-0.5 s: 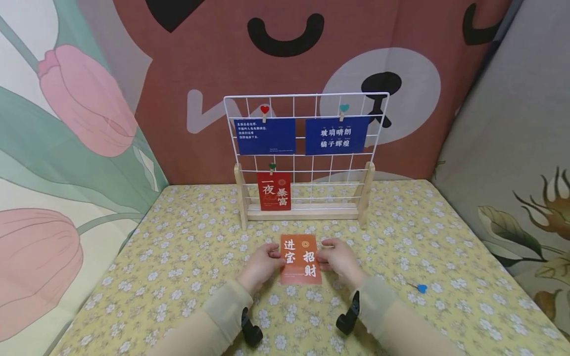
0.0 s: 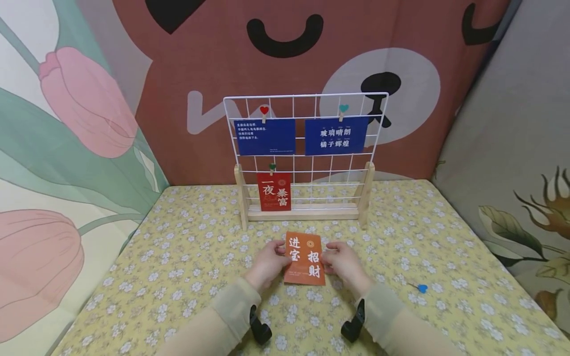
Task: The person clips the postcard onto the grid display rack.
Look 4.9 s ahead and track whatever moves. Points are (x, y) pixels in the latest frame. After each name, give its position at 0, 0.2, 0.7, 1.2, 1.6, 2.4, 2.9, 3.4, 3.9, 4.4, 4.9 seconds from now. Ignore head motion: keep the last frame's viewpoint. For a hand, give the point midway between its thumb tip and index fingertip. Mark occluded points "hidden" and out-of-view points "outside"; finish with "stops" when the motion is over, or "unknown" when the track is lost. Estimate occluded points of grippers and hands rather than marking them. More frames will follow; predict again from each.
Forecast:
wooden clip with blue heart: (419, 288) (419, 288) (419, 288) (419, 288) (419, 288) (419, 288) (416, 287) (416, 284) (416, 281) (416, 276) (409, 265)
right hand: (326, 251) (327, 252) (326, 251) (345, 251) (386, 256) (426, 279) (422, 287) (421, 286) (423, 280) (422, 272) (412, 262)

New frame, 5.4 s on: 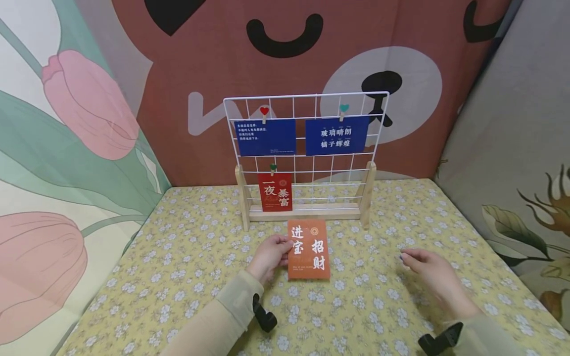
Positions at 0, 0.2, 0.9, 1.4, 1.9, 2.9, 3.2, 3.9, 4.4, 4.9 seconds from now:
orange postcard with white Chinese characters: (308, 250) (309, 248) (315, 238) (317, 230) (321, 222) (323, 208) (323, 205) (323, 196) stops
wooden clip with blue heart: (403, 256) (397, 252) (378, 235) (366, 224) (360, 215) (349, 194) (344, 189) (340, 176) (337, 171) (333, 170)
left hand: (295, 242) (296, 241) (302, 233) (304, 224) (308, 216) (310, 206) (311, 203) (312, 193) stops
right hand: (404, 252) (398, 247) (380, 229) (368, 220) (364, 212) (353, 189) (349, 186) (347, 175) (341, 169) (338, 167)

